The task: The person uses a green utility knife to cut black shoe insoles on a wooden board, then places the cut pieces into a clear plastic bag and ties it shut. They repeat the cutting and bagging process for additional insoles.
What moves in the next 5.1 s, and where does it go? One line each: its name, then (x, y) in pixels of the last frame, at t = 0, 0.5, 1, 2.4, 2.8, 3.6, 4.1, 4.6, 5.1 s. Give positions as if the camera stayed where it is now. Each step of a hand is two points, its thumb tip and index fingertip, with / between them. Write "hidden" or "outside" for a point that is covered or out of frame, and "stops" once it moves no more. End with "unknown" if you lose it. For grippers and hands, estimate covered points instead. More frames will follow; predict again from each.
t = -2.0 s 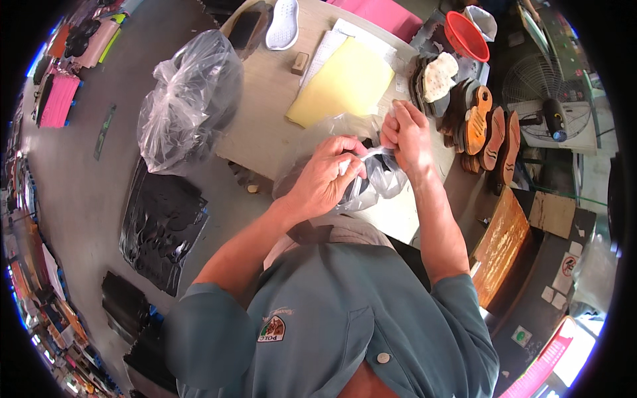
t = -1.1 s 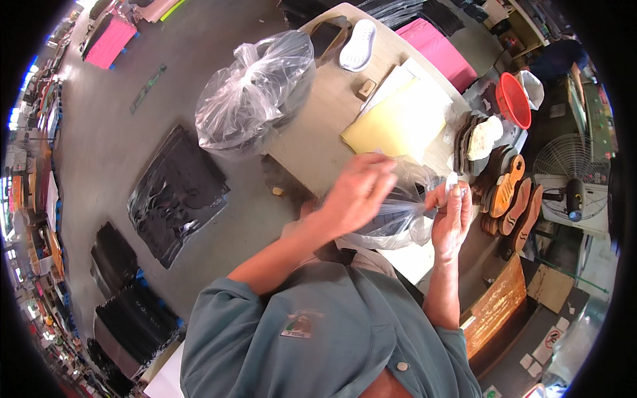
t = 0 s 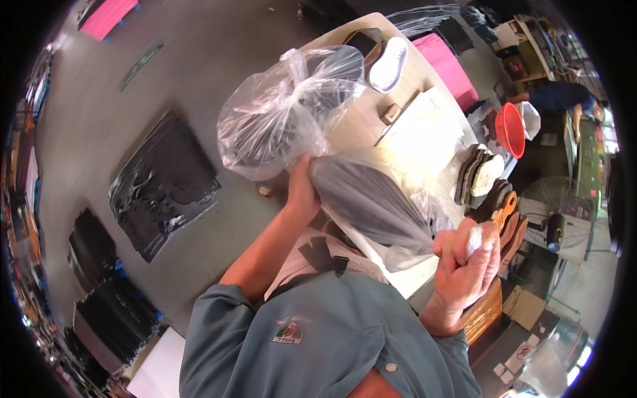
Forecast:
clear plastic bag of black insoles: (376, 207) (381, 197) (370, 181) (380, 191) (383, 181) (347, 135) (363, 143) (366, 142) (370, 147)
clear plastic bag of black insoles: (287, 109) (287, 109) (287, 109) (287, 109) (287, 109) (287, 109) (307, 113) (311, 98) (330, 78)
left hand: (307, 153)/(325, 150) (345, 189)/(338, 184) (310, 184)/(317, 181) (349, 210)/(348, 204) (342, 189)/(337, 190) (268, 87)/(268, 82) (307, 54)/(312, 61) (270, 43)/(285, 48) (267, 69)/(280, 73)
right hand: (491, 239)/(467, 250) (475, 220)/(455, 233) (496, 208)/(473, 221) (487, 182)/(473, 201) (511, 187)/(491, 207) (324, 150)/(352, 130) (316, 153)/(328, 155) (295, 167)/(308, 166) (289, 176)/(304, 169)

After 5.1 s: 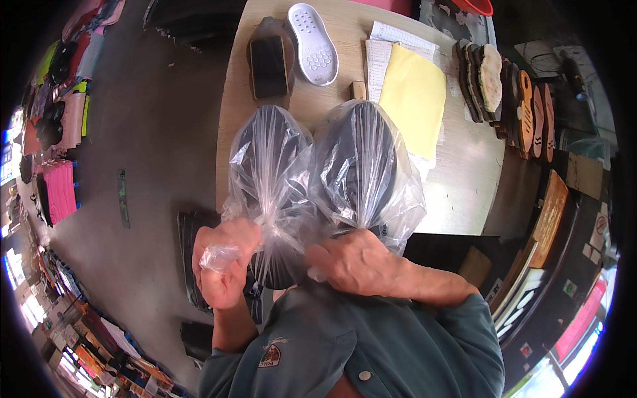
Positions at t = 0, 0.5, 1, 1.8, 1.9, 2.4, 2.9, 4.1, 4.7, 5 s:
clear plastic bag of black insoles: (364, 179) (366, 180) (366, 189) (399, 276) (403, 288) (392, 288) (340, 264) (321, 261) (328, 261) (332, 265)
clear plastic bag of black insoles: (272, 189) (271, 183) (273, 191) (275, 217) (275, 218) (277, 233) (269, 232) (260, 233) (265, 216) (257, 215)
left hand: (219, 257)/(231, 247) (293, 260)/(308, 236) (246, 223)/(252, 220) (247, 197)/(265, 210) (253, 194)/(269, 205) (262, 183)/(279, 192) (267, 191)/(284, 201) (260, 205)/(265, 155) (325, 216)/(321, 191) (332, 204)/(322, 187)
right hand: (317, 271)/(323, 259) (327, 264)/(320, 249) (376, 254)/(369, 260) (538, 322)/(498, 320) (507, 362)/(486, 348) (531, 321)/(495, 315) (480, 173)/(422, 212) (285, 239)/(267, 183) (367, 123)/(306, 119) (296, 171)/(274, 154)

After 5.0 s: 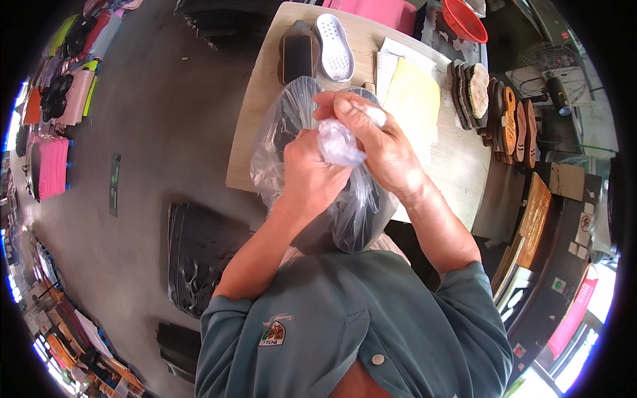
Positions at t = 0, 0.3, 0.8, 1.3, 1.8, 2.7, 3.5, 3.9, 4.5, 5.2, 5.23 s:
clear plastic bag of black insoles: (362, 194) (361, 185) (365, 184) (367, 166) (361, 190) (366, 190) (357, 183) stops
clear plastic bag of black insoles: (291, 159) (296, 164) (303, 154) (300, 154) (297, 161) (294, 163) (290, 162) stops
left hand: (362, 146)/(354, 133) (349, 136)/(345, 120) (350, 165)/(362, 148) (356, 199)/(364, 192) (344, 152)/(352, 148) (346, 147)/(350, 137) (308, 190)/(319, 197) (345, 152)/(343, 134) (360, 142)/(359, 135) (366, 133)/(368, 132) (367, 133)/(368, 134)
right hand: (349, 101)/(321, 101) (356, 119)/(343, 115) (387, 91)/(369, 95) (378, 82)/(374, 91) (358, 147)/(353, 134) (343, 116)/(343, 125) (327, 85)/(340, 94) (335, 123)/(342, 126) (369, 108)/(348, 108) (368, 148)/(343, 127) (369, 146)/(344, 127)

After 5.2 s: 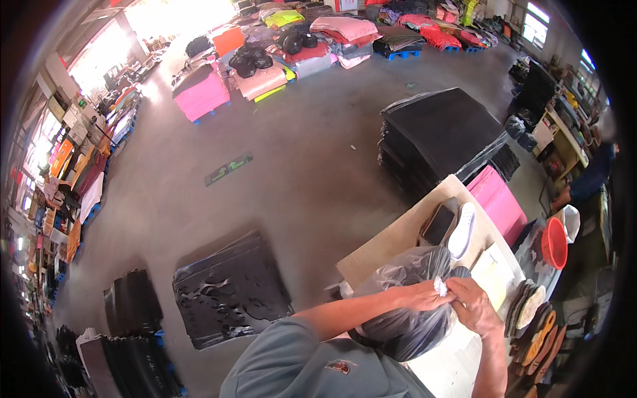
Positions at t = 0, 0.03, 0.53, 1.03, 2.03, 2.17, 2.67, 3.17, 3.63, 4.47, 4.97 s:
left hand: (452, 297)/(452, 298) (453, 297)/(451, 299) (455, 293)/(453, 303) (435, 307)/(436, 303) (443, 305)/(444, 302) (445, 306)/(443, 303) (426, 319)/(424, 317) (436, 307)/(425, 307) (435, 281)/(435, 295) (442, 289)/(439, 294) (439, 303)/(443, 298)
right hand: (451, 304)/(450, 284) (452, 303)/(450, 285) (451, 304)/(451, 305) (454, 290)/(450, 286) (452, 279)/(449, 269) (450, 280)/(448, 271) (464, 274)/(461, 262) (467, 266)/(466, 258) (455, 276)/(455, 267) (461, 286)/(463, 276) (440, 290)/(442, 274)

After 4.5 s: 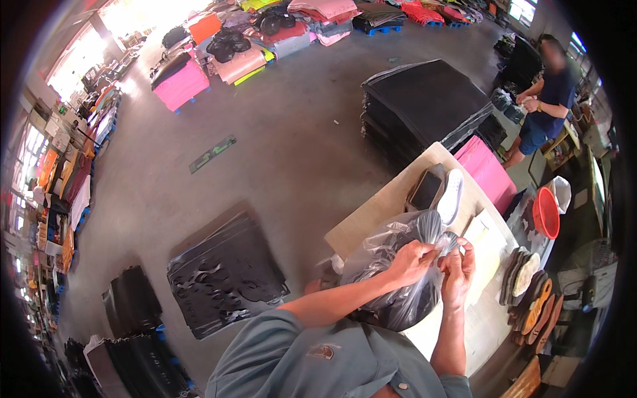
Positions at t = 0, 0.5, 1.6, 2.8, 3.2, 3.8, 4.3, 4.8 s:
left hand: (434, 254)/(431, 259) (432, 269)/(436, 264) (430, 256)/(432, 256) (417, 257)/(423, 246) (413, 257)/(423, 249) (423, 256)/(431, 247) (421, 256)/(429, 249) (421, 257)/(430, 252)
right hand: (453, 250)/(454, 240) (432, 254)/(432, 238) (431, 271)/(432, 263) (422, 263)/(425, 251) (425, 258)/(431, 247) (429, 264)/(434, 248) (427, 260)/(431, 246) (431, 254)/(428, 243)

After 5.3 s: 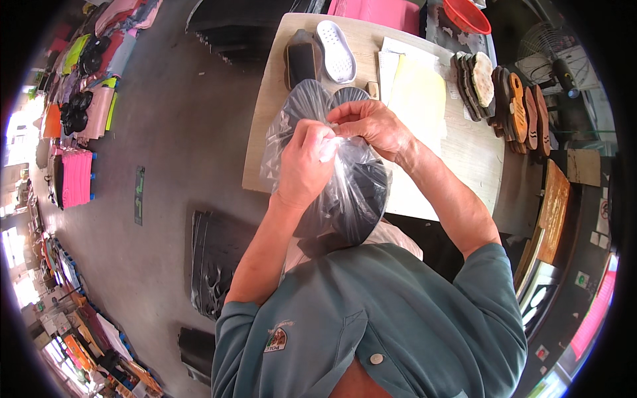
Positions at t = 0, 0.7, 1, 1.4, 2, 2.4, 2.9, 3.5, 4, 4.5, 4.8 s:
clear plastic bag of black insoles: (360, 177) (358, 180) (357, 179) (368, 164) (360, 168) (369, 173) (317, 185) (183, 202) (209, 147) (261, 114) (283, 107)
clear plastic bag of black insoles: (301, 157) (301, 158) (298, 162) (308, 162) (301, 162) (313, 164) (261, 179) (153, 203) (190, 145) (249, 109) (268, 101)
left hand: (334, 142)/(328, 135) (328, 171)/(331, 169) (331, 164)/(333, 140) (329, 155)/(340, 137) (336, 163)/(343, 141) (353, 178)/(356, 170) (284, 231)/(282, 226) (160, 202)/(160, 201) (200, 155)/(200, 155) (256, 120)/(255, 121) (279, 106)/(278, 106)
right hand: (334, 132)/(329, 120) (336, 123)/(333, 113) (360, 124)/(358, 114) (394, 162)/(389, 157) (383, 181)/(376, 179) (376, 196)/(368, 185) (326, 203)/(324, 193) (235, 214)/(236, 211) (277, 140)/(284, 121) (270, 157)/(281, 140) (259, 157)/(276, 152)

